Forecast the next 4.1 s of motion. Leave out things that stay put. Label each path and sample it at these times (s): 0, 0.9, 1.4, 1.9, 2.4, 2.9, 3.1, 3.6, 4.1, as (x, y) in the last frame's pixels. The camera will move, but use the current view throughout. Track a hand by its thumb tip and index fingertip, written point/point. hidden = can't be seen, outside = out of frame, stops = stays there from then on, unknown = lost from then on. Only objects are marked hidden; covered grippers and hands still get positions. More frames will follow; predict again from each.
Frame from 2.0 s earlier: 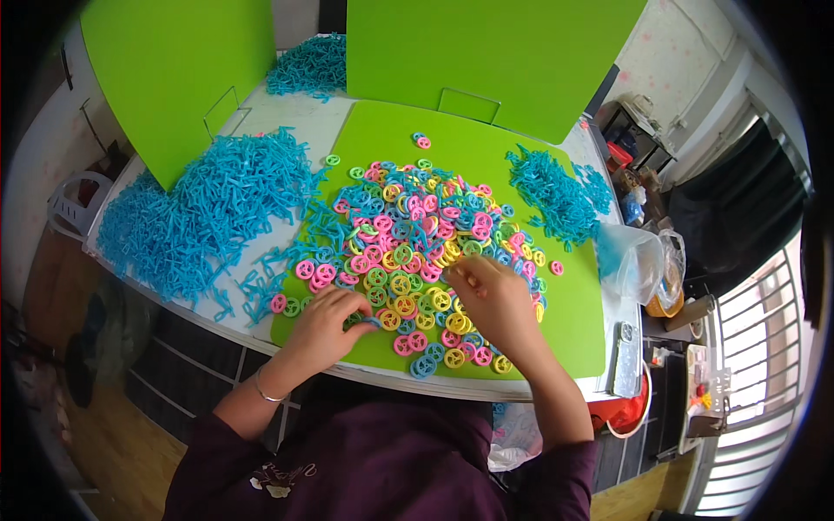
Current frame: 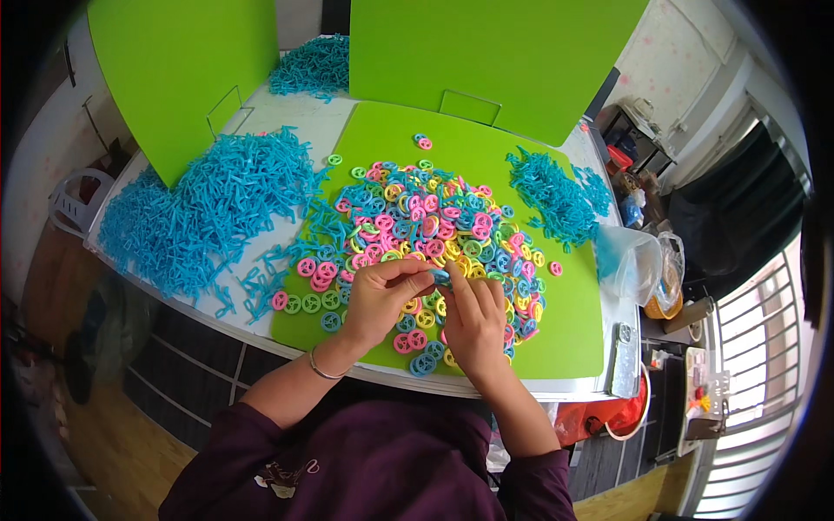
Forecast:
blue plastic toy frame: (447, 277) (447, 293) (447, 301) (445, 300) (487, 311) (462, 324) (456, 337) (473, 313) (465, 314)
blue plastic wheel: (438, 274) hidden hidden hidden (473, 337) (462, 350) (444, 354) (468, 336) (463, 339)
blue plastic wheel: hidden hidden hidden hidden hidden (448, 310) (466, 336) (448, 290) (451, 300)
left hand: (426, 276)/(430, 265) (403, 250)/(406, 241) (409, 272)/(413, 266) (428, 305)/(426, 289) (423, 354)/(430, 336) (437, 317)/(446, 302) (447, 325)/(460, 313) (438, 296)/(443, 279) (438, 303)/(448, 288)
right hand: (445, 291)/(449, 262) (456, 320)/(432, 306) (450, 317)/(454, 307) (441, 313)/(449, 290) (483, 312)/(480, 305) (472, 307)/(466, 306) (461, 307)/(460, 301) (483, 292)/(479, 289) (470, 293)/(467, 284)

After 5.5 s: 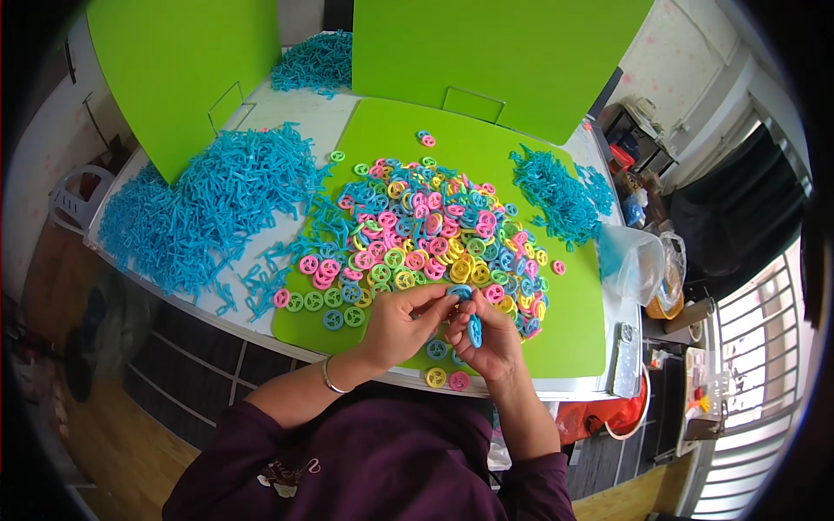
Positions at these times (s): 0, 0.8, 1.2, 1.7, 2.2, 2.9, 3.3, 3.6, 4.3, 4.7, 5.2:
blue plastic wheel: (476, 333) (448, 337) hidden hidden hidden hidden hidden hidden hidden hidden hidden
blue plastic toy frame: hidden hidden hidden hidden hidden hidden hidden hidden (464, 301) (456, 321) (450, 328)
yellow plastic wheel: hidden hidden hidden hidden hidden hidden hidden hidden (426, 291) (442, 316) (440, 319)
left hand: (447, 299)/(454, 287) (436, 298)/(447, 289) (440, 311)/(453, 270) (556, 515)/(593, 509) outside unknown
right hand: (478, 292)/(471, 290) (456, 305)/(473, 280) (458, 314)/(467, 299) (536, 439)/(540, 424) (423, 411)/(419, 376) (413, 343)/(393, 316) (425, 282)/(404, 258) (422, 243)/(404, 232) (457, 308)/(455, 295) (449, 328)/(449, 313) (444, 336)/(448, 320)

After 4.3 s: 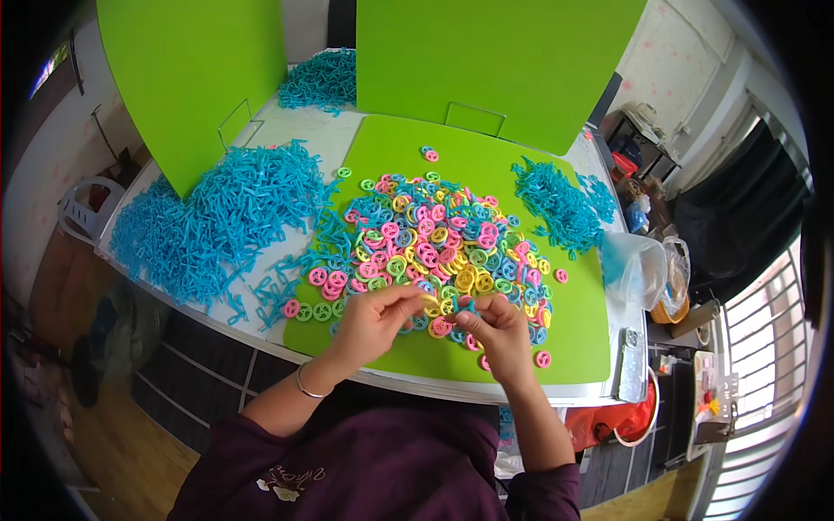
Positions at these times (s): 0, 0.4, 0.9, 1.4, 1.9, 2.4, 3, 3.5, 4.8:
blue plastic toy frame: (465, 310) (458, 330) (452, 336) (458, 330) (450, 359) (474, 339) (472, 354) (451, 340) (451, 352)
yellow plastic wheel: (429, 301) (445, 324) (442, 327) (448, 324) (440, 347) (453, 346) (459, 372) (438, 354) (447, 365)
yellow plastic wheel: hidden hidden hidden hidden hidden hidden hidden (422, 323) (444, 332)
left hand: (414, 305)/(418, 296) (432, 324)/(439, 314) (431, 324)/(440, 317) (436, 325)/(444, 313) (435, 333)/(441, 317) (381, 297)/(382, 277) (400, 330)/(402, 311) (420, 328)/(422, 317) (441, 329)/(447, 329)
right hand: (459, 316)/(457, 304) (452, 336)/(452, 322) (446, 344)/(451, 328) (447, 340)/(456, 315) (453, 371)/(443, 360) (495, 330)/(475, 330) (486, 335)/(475, 342) (453, 343)/(457, 335) (454, 345)/(455, 340)

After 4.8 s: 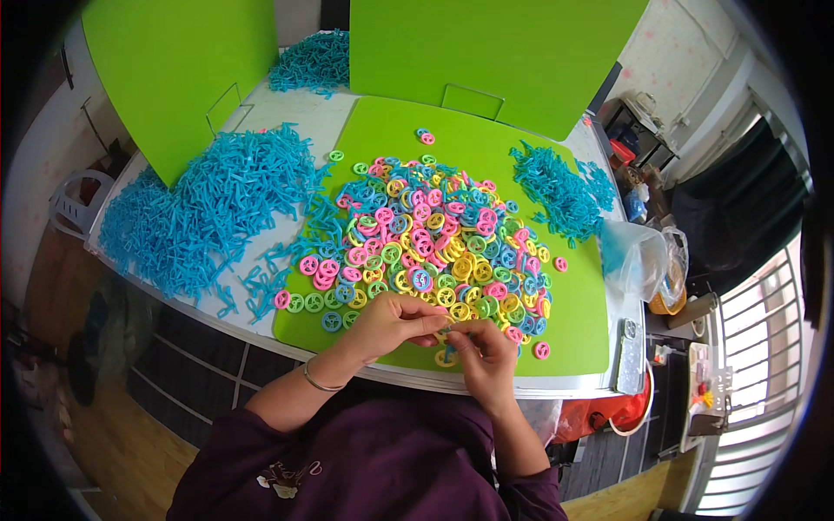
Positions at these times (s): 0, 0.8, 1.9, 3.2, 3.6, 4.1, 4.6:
handful of blue plastic frames: hidden hidden (250, 163) (449, 226) stops
handful of blue plastic frames: hidden hidden (319, 225) (319, 225) (330, 204) (450, 218) (438, 208)
left hand: (440, 319)/(446, 319) (436, 306)/(444, 306) (250, 180)/(250, 153) (331, 255)/(301, 201) (339, 222)/(331, 194) (456, 244)/(470, 202) (448, 242)/(476, 242)
right hand: (453, 336)/(454, 331) (462, 317)/(464, 313) (536, 412)/(541, 404) (504, 421)/(519, 403) (500, 418)/(512, 396) (506, 427)/(518, 402) (481, 330)/(484, 310)

